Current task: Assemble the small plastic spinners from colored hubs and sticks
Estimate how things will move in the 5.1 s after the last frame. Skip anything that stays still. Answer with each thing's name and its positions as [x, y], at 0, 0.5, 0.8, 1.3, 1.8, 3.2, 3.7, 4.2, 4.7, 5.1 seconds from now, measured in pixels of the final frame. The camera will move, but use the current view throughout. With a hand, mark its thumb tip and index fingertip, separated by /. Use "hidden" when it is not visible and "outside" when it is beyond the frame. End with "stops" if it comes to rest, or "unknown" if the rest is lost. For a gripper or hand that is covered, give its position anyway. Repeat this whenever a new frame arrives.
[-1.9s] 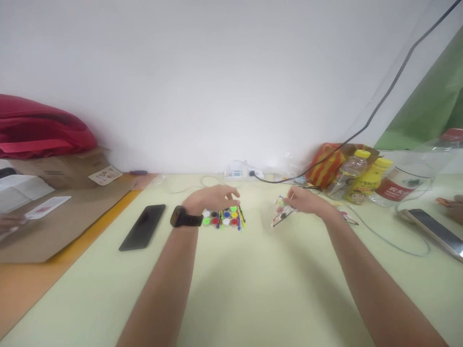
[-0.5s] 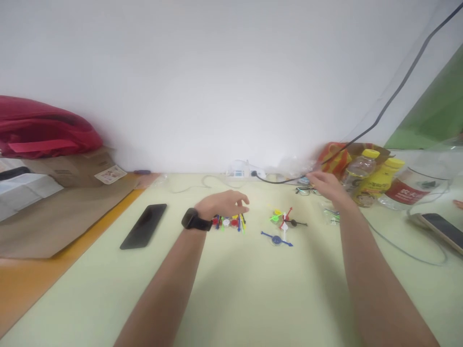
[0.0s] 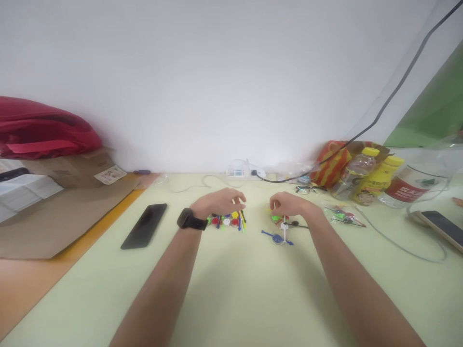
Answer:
yellow spinner hub: [276, 201] [275, 190] [255, 189] [254, 195] [248, 210] hidden hidden [250, 209] stops
white spinner hub: [284, 227] [284, 227] [284, 227] [284, 227] [284, 227] [284, 227] [282, 229] [266, 196] [262, 189] [260, 216]
white plastic stick: [284, 229] [284, 229] [284, 229] [284, 229] [284, 229] [284, 229] [283, 230] [268, 194] [266, 188] [274, 196]
yellow plastic stick: [276, 202] [275, 191] [257, 189] [256, 194] [266, 217] stops
green plastic stick: [280, 221] [280, 221] [280, 221] [280, 221] [280, 221] [270, 204] [270, 211] stops
left hand: [245, 207]/[245, 205] [252, 197]/[254, 192] [258, 194]/[258, 192] [257, 203]/[254, 203] [251, 212]/[250, 210] [259, 215]/[256, 214] [251, 210]/[254, 204] [257, 203]/[262, 196] [262, 198]/[263, 196] [259, 221]/[263, 220]
right hand: [276, 216]/[273, 213] [276, 186]/[277, 190] [255, 190]/[257, 191] [257, 200]/[255, 201] [276, 219]/[276, 214] [272, 210]/[269, 205] [290, 231]/[281, 228] [268, 200]/[265, 187] [264, 196]/[261, 193] [274, 198]/[270, 195]

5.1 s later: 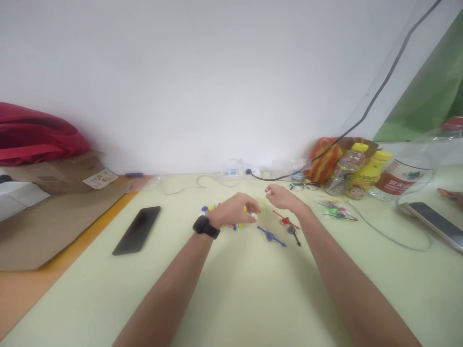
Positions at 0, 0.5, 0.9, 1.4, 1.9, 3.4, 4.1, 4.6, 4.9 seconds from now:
white spinner hub: [254, 216] [251, 215] [248, 215] [244, 214] stops
blue spinner hub: [269, 236] [269, 236] [260, 212] [254, 188] [252, 191] [250, 213] stops
red spinner hub: [286, 221] [286, 221] [286, 221] [286, 221] [286, 221] [287, 220] [257, 187] [249, 198] [249, 199]
blue plastic stick: [271, 236] [271, 236] [259, 212] [255, 188] [255, 191] [262, 212] stops
red plastic stick: [286, 221] [286, 221] [286, 221] [286, 221] [286, 221] [286, 220] [258, 187] [251, 198] [252, 199]
left hand: [254, 220]/[258, 219] [247, 221]/[247, 209] [247, 210]/[249, 201] [259, 195]/[259, 193] [259, 201]/[256, 199] [253, 216]/[255, 205] [258, 194]/[259, 187] [251, 204]/[252, 202] [251, 206]/[251, 205]
right hand: [269, 197]/[264, 193] [267, 225]/[275, 223] [262, 222]/[265, 217] [250, 191]/[255, 192] [255, 196]/[254, 196] [288, 226]/[287, 219] [256, 190]/[255, 187] [255, 202]/[251, 199] [255, 200]/[252, 201]

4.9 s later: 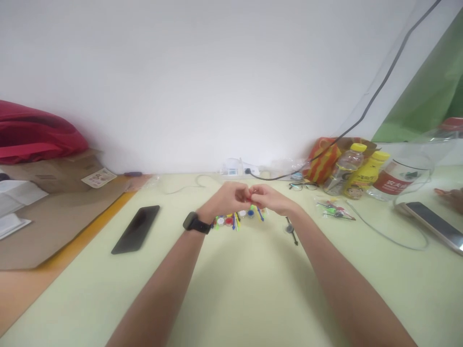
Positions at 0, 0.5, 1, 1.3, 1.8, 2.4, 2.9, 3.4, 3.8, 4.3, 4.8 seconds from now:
red spinner hub: [247, 198] [250, 227] [244, 220] stops
black spinner hub: [290, 228] [290, 228] [290, 228] [277, 206] [256, 186] [246, 194] [249, 209] [252, 221] stops
red plastic stick: [251, 198] [258, 212] [258, 212] [258, 212] [258, 212] [258, 212] [258, 211] [259, 211] [260, 212] [264, 214] [266, 220]
black plastic stick: [292, 230] [292, 230] [292, 231] [274, 204] [258, 186] [272, 195] hidden hidden hidden hidden hidden
left hand: [250, 205]/[249, 204] [248, 231]/[251, 229] [246, 226]/[249, 210] [254, 212]/[254, 199] [257, 194]/[257, 192] [256, 205]/[252, 203] [253, 219]/[254, 217] [253, 227]/[256, 227] [252, 228]/[254, 227] [253, 222]/[255, 219] [269, 189]/[253, 200]
right hand: [253, 199]/[251, 200] [262, 202]/[263, 200] [288, 234]/[297, 228] [271, 215]/[277, 211] [255, 191]/[256, 189] [268, 200]/[268, 199] [256, 217]/[261, 200] [257, 214]/[258, 200] [259, 213]/[257, 200] [261, 215]/[257, 207] [255, 170]/[251, 183]

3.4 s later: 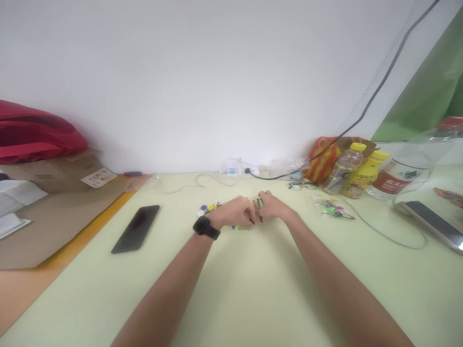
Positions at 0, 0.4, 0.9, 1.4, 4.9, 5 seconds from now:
red plastic stick: [258, 211] [260, 211] [263, 214] [265, 220] stops
green plastic stick: [260, 204] [259, 205] [260, 210] [264, 217] stops
left hand: [253, 227]/[255, 227] [252, 228]/[253, 227] [253, 222]/[255, 219] [269, 189]/[253, 199] [275, 184]/[279, 167] [274, 190]/[278, 173]
right hand: [257, 214]/[258, 199] [259, 213]/[257, 200] [261, 215]/[257, 206] [255, 170]/[251, 183] unknown

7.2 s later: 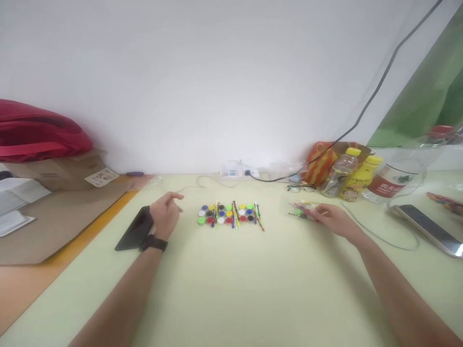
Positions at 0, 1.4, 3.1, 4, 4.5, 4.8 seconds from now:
small clear plastic bag: [304, 211] [310, 162] hidden hidden hidden hidden
yellow spinner hub: hidden [280, 208] [280, 208] [275, 194] [274, 208] [274, 207]
right hand: [310, 211]/[316, 218] [313, 157]/[314, 156] [282, 206]/[277, 202] [277, 196]/[275, 198] [287, 203]/[287, 200] [293, 203]/[289, 201]

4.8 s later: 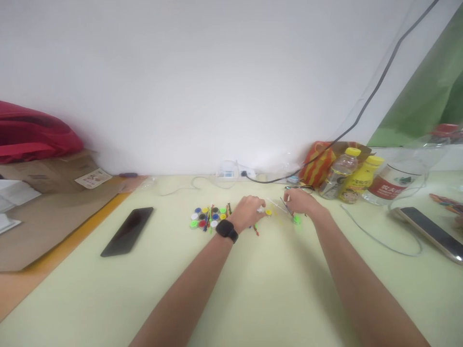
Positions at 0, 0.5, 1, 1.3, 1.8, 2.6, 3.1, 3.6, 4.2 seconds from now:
blue spinner hub: [287, 207] [278, 191] [263, 187] [265, 226] [275, 217] [267, 183] [271, 195] [264, 219] [262, 214]
blue plastic stick: [288, 209] [279, 192] [264, 187] [266, 228] [275, 217] [268, 183] [273, 192] [278, 212] [278, 212]
green spinner hub: [297, 220] [297, 220] [297, 220] [297, 220] [297, 220] [297, 220] [297, 220] [297, 220] [307, 216]
left hand: [266, 215]/[266, 210] [269, 206]/[269, 200] [266, 190]/[268, 189] [260, 193]/[262, 194] [261, 209]/[264, 211] [268, 187]/[269, 181] [271, 207]/[273, 202] [265, 223]/[268, 221] [269, 217]/[272, 212]
right hand: [291, 205]/[286, 203] [280, 190]/[276, 192] [265, 190]/[264, 190] [270, 207]/[268, 207] [279, 220]/[279, 222] [268, 185]/[266, 184] [274, 197]/[271, 198] [297, 217]/[300, 214] [310, 217]/[314, 217]

